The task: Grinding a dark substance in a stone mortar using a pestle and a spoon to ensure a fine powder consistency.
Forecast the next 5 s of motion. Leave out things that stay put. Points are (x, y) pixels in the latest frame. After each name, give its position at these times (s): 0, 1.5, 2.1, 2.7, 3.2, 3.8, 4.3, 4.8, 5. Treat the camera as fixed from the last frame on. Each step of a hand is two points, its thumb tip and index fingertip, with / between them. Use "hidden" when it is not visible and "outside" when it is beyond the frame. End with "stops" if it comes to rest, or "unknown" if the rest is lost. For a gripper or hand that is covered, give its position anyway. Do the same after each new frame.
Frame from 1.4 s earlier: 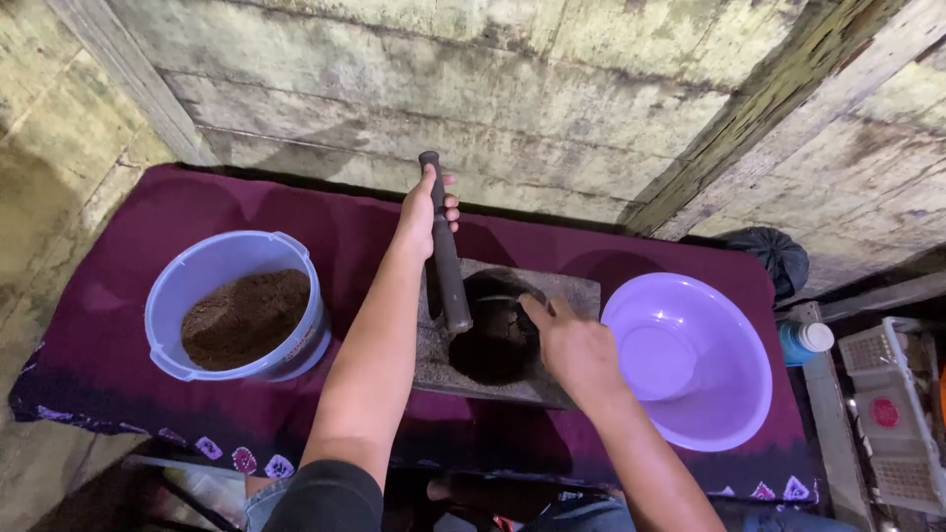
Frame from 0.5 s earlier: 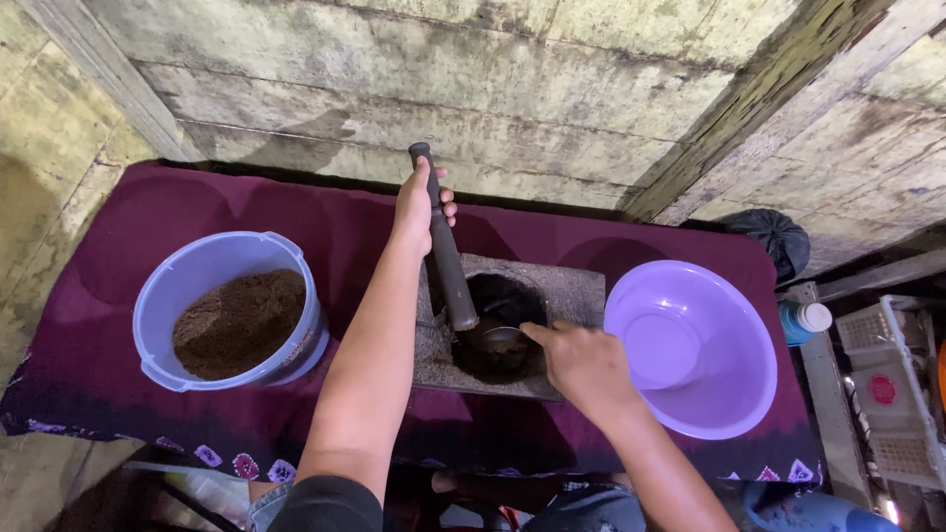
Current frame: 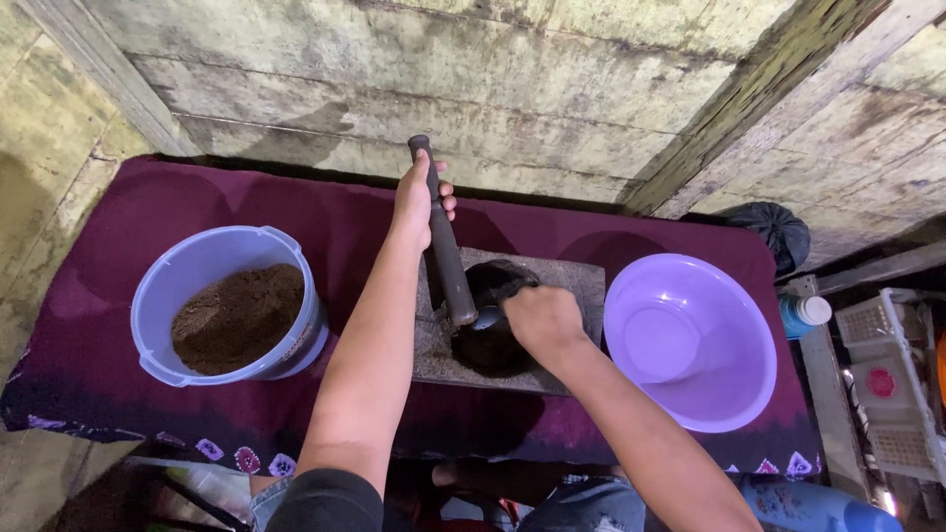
metal spoon: (503, 310) (516, 280) (506, 309) (502, 314) (527, 327) (502, 310) (519, 317) (514, 289) (520, 305)
right hand: (532, 306)/(528, 325) (536, 294)/(523, 288) (529, 307)/(522, 321) (527, 312)/(527, 328) (555, 323)/(552, 344) (521, 313)/(519, 323) (541, 316)/(521, 318) (535, 304)/(531, 318) (549, 310)/(546, 327)

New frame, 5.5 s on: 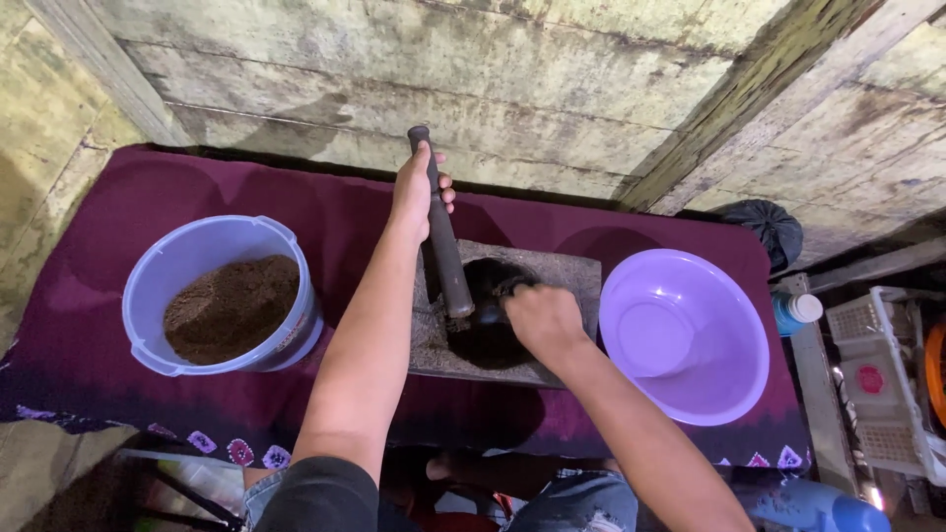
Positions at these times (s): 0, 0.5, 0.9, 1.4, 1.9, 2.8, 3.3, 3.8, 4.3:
metal spoon: (503, 304) (516, 301) (522, 317) (504, 286) (501, 308) (510, 353) (513, 303) (513, 309) (488, 309)
right hand: (522, 302)/(522, 319) (536, 305)/(534, 319) (547, 315)/(544, 327) (533, 289)/(531, 303) (522, 294)/(509, 300) (536, 352)/(527, 365) (533, 294)/(529, 293) (524, 303)/(532, 321) (508, 307)/(511, 323)

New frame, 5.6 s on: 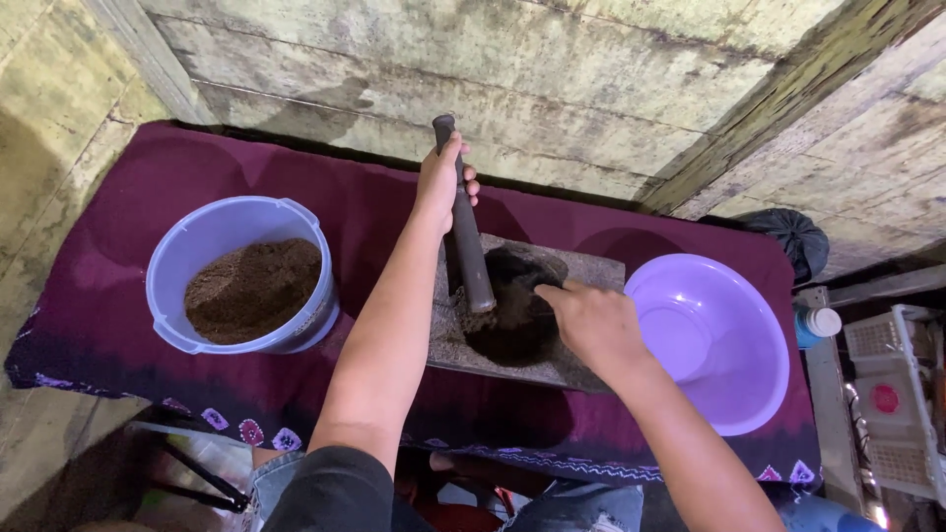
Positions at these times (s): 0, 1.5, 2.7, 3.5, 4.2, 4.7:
metal spoon: (540, 297) (547, 309) (516, 289) (525, 304) (526, 303) (523, 295)
right hand: (563, 296)/(543, 306) (573, 314)/(564, 323) (540, 300)/(526, 306) (550, 309)/(528, 305) (548, 310)/(533, 310) (544, 301)/(532, 308)

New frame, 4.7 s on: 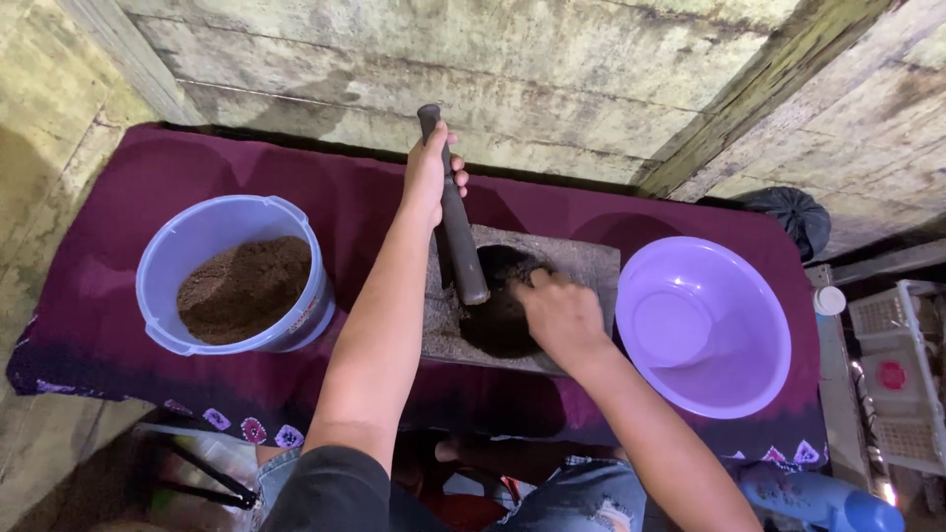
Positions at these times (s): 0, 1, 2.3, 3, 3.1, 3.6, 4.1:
dark cylindrical pestle: (452, 207) (450, 208) (437, 262) (435, 263) (434, 264) (440, 270) (514, 298)
metal spoon: (516, 285) (576, 234) (541, 240) (566, 222) (569, 213) (556, 212) (558, 211)
left hand: (443, 121)/(454, 140) (443, 123)/(453, 141) (433, 209)/(425, 206) (427, 219)/(419, 210) (426, 217)/(417, 208) (433, 212)/(429, 226) (552, 257)/(533, 307)
right hand: (537, 291)/(526, 298) (598, 243)/(588, 239) (570, 246)/(550, 238) (584, 248)/(589, 247) (587, 238)/(589, 242) (578, 234)/(581, 234) (579, 233)/(583, 233)

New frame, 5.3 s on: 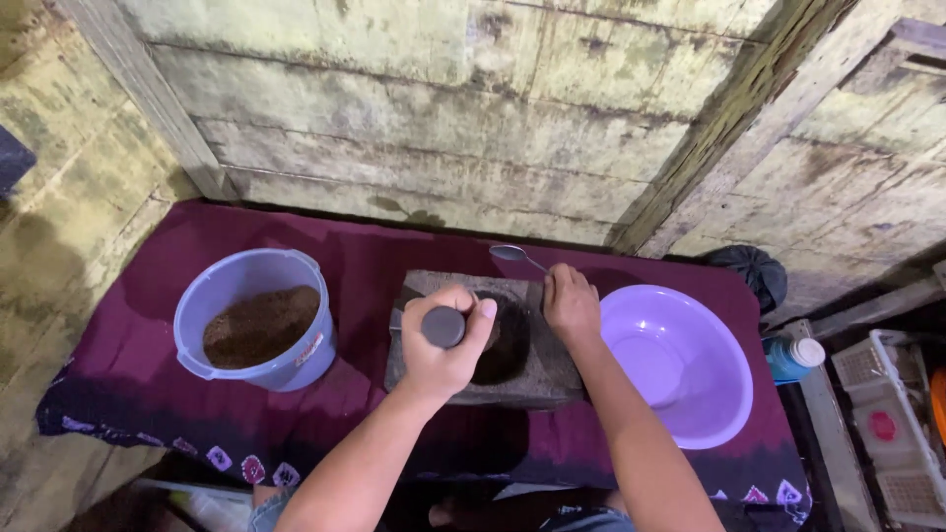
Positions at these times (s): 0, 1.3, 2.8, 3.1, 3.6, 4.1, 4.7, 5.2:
dark cylindrical pestle: (460, 330) (427, 338) (461, 336) (464, 329) (470, 339) (463, 335) (453, 326) (448, 319)
metal spoon: (529, 260) (531, 261) (532, 264) (531, 262) (532, 265) (532, 265) (515, 315) (508, 338)
left hand: (487, 298)/(467, 336) (454, 308)/(429, 345) (484, 314)/(471, 333) (491, 305)/(473, 336) (499, 322)/(483, 346) (484, 317)/(469, 340) (474, 300)/(461, 324) (470, 295)/(460, 321)
right hand: (547, 280)/(553, 280) (549, 281)/(553, 280) (548, 282)/(552, 282) (547, 281)/(552, 281) (547, 283)/(552, 282) (549, 282)/(553, 283) (531, 326)/(516, 314) (531, 344)/(529, 353)

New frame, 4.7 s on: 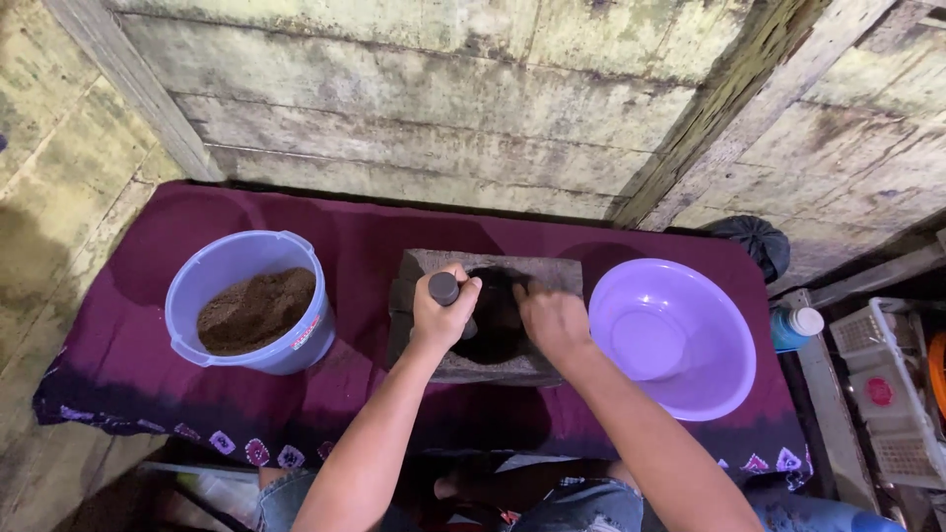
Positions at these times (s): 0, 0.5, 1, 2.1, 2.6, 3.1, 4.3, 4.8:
dark cylindrical pestle: (455, 307) (449, 300) (449, 304) (454, 291) (490, 300) (497, 305) (474, 301) (457, 306)
metal spoon: (517, 293) (511, 317) (515, 296) (526, 225) stops
left hand: (476, 279)/(463, 305) (472, 275)/(462, 301) (469, 275)/(458, 300) (476, 248)/(462, 288) (524, 275)/(507, 302) (522, 290)/(504, 314) (497, 282)/(482, 309) (486, 279)/(468, 308)
right hand: (535, 304)/(518, 292) (534, 322)/(532, 331) (546, 308)/(523, 309) (547, 246)/(551, 250) stops

